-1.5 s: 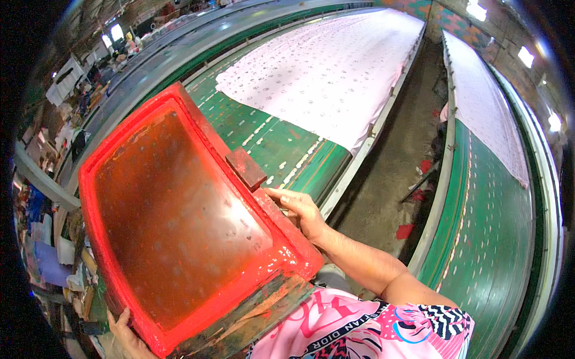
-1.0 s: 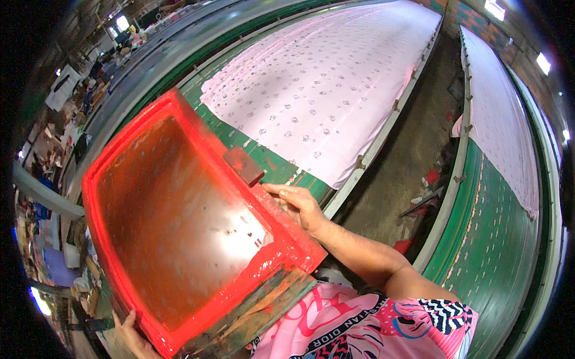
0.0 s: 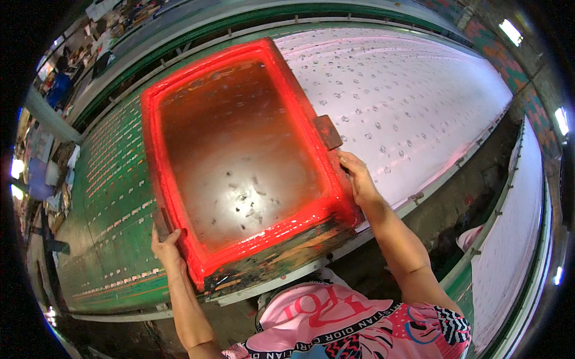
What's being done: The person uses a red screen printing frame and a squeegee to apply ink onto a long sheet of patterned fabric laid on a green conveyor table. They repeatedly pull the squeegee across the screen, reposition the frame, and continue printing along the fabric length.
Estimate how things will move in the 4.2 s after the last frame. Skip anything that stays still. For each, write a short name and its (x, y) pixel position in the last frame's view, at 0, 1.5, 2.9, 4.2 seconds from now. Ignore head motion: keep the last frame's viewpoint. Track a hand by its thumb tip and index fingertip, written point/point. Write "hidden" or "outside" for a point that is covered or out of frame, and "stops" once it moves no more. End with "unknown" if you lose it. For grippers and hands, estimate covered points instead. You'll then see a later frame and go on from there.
red screen printing frame: (237, 154) (279, 156) (272, 161) (273, 158)
ink-stained squeegee: (280, 259) (318, 245) (320, 227) (254, 106)
left hand: (178, 231)/(158, 215) (219, 220)/(208, 210) (202, 189)/(205, 193) (199, 209)/(196, 206)
right hand: (343, 158)/(331, 152) (345, 253)/(332, 243) (332, 232)/(320, 226) (260, 108)/(251, 104)

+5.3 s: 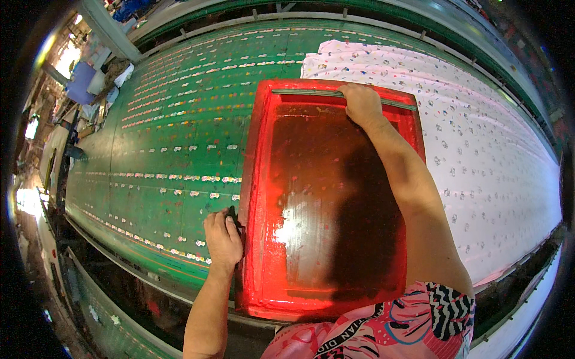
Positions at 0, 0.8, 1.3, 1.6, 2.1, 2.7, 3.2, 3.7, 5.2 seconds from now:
red screen printing frame: (334, 193) (335, 202) (339, 203) (339, 205) (344, 191) (328, 187) (348, 197) (378, 199) (501, 205)
ink-stained squeegee: (346, 96) (350, 144) (346, 253) (342, 294) (339, 306) (336, 310) (335, 308) (368, 308) (495, 275)
left hand: (228, 219)/(227, 210) (229, 211)/(229, 204) (238, 200)/(237, 201) (240, 198)/(238, 198) (235, 195)/(234, 198) (215, 202)/(213, 206) (218, 202)/(219, 207) (228, 194)/(232, 203) (456, 220)/(453, 225)
right hand: (350, 100)/(342, 91) (357, 152)/(350, 147) (354, 262)/(348, 254) (346, 301)/(342, 292) (332, 324)/(337, 302) (420, 253)/(430, 232) (419, 234)/(425, 216) (455, 226)/(458, 207) (521, 220)/(519, 213)

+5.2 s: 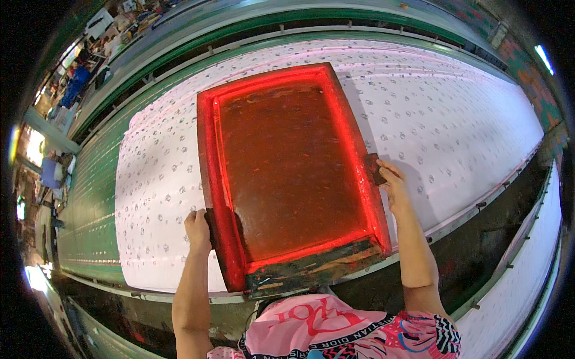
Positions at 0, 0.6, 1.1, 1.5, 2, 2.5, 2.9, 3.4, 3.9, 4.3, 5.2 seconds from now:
ink-stained squeegee: (316, 269) (315, 260) (318, 259) (302, 230) (275, 130) (271, 99) (275, 97) (278, 110) (304, 201) (318, 254) (314, 264)
left hand: (202, 210)/(207, 216) (209, 205)/(214, 211) (208, 204)/(214, 201) (209, 208)/(213, 203) (205, 216)/(207, 212) (205, 220)/(205, 217) (204, 222)/(205, 218) (202, 214)/(207, 214) (208, 203)/(211, 209) (208, 199)/(210, 203) (202, 205)/(202, 212)
right hand: (380, 169)/(378, 161) (329, 273)/(312, 262) (320, 268)/(306, 257) (304, 237)/(288, 226) (278, 134)/(267, 128) (275, 103)/(264, 98) (278, 99)/(268, 94) (279, 114)/(276, 112) (304, 207)/(295, 202) (314, 266)/(306, 253) (385, 198)/(384, 184)

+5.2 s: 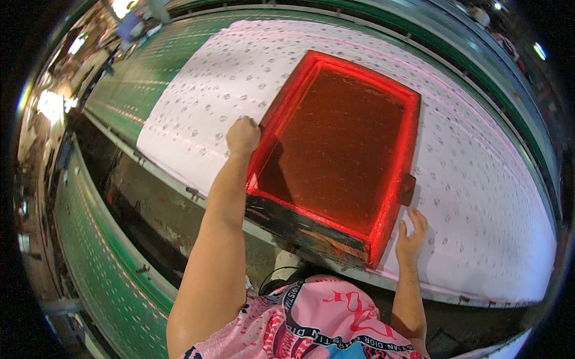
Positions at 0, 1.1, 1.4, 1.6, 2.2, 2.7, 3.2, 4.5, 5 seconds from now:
red screen printing frame: (337, 148) (343, 142) (339, 137) (375, 152) (468, 208) (483, 219) (484, 223) (480, 220) (475, 219)
ink-stained squeegee: (305, 232) (302, 232) (290, 230) (328, 243) (434, 281) (451, 287) (453, 288) (455, 276) (479, 209)
left hand: (253, 119)/(248, 125) (255, 124)/(253, 130) (239, 117)/(237, 127) (262, 116)/(261, 128) (400, 170)/(397, 177) (431, 201)/(430, 205) (438, 205)/(435, 210) (446, 206)/(440, 205) (441, 210)/(435, 210)
right hand: (402, 223)/(410, 210) (407, 191)/(413, 181) (411, 182)/(415, 172) (440, 192)/(440, 183) (499, 236)/(497, 229) (506, 248)/(504, 242) (503, 255)/(503, 248) (465, 284)/(466, 272) (483, 213)/(481, 202)

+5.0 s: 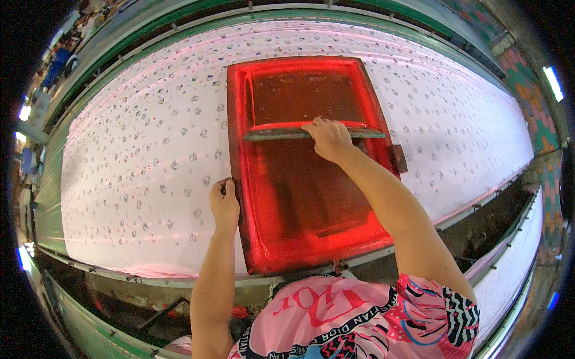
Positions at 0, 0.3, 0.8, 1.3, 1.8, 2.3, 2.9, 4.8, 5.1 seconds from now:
red screen printing frame: (310, 153) (309, 152) (306, 145) (306, 148) (311, 155) (312, 154) (318, 154) (318, 156) (322, 147)
ink-stained squeegee: (315, 134) (304, 90) (303, 67) (306, 72) (321, 141) (330, 224) (335, 238) (329, 255) (327, 251)
left hand: (229, 180)/(230, 182) (226, 187)/(225, 187) (224, 190)/(222, 190) (224, 190)/(222, 191) (227, 180)/(227, 183) (226, 174)/(226, 177) (228, 170)/(225, 172) (212, 184)/(213, 191) (204, 181)/(208, 190)
right hand: (319, 137)/(306, 126) (306, 95)/(295, 85) (304, 70)/(294, 61) (308, 74)/(300, 71) (326, 144)/(315, 138) (335, 225)/(322, 218) (335, 243)/(325, 234) (390, 168)/(393, 155) (400, 158)/(399, 144)

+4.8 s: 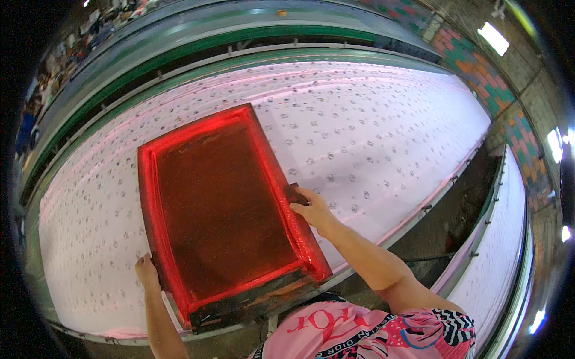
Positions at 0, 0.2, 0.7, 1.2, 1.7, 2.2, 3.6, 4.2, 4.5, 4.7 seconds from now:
red screen printing frame: (222, 213) (220, 204) (306, 167) (379, 139) (387, 140) (368, 149) (382, 144) (371, 145) stops
ink-stained squeegee: (256, 302) (250, 300) (335, 252) (406, 209) (416, 202) (419, 199) (395, 166) (353, 101) (349, 92) (348, 92)
left hand: (147, 252)/(151, 258) (140, 250)/(146, 258) (199, 203)/(205, 205) (319, 174)/(319, 178) (339, 173)/(338, 176) (329, 177)/(327, 184) (342, 166)/(338, 176) (338, 176)/(335, 186) stops
right hand: (292, 207)/(297, 190) (291, 196)/(293, 180) (372, 147)/(369, 141) (418, 138)/(412, 136) (425, 138)/(419, 136) (430, 196)/(424, 183) (401, 168)/(392, 161) (357, 105)/(350, 100) (354, 94)/(346, 89) (354, 94)/(346, 88)

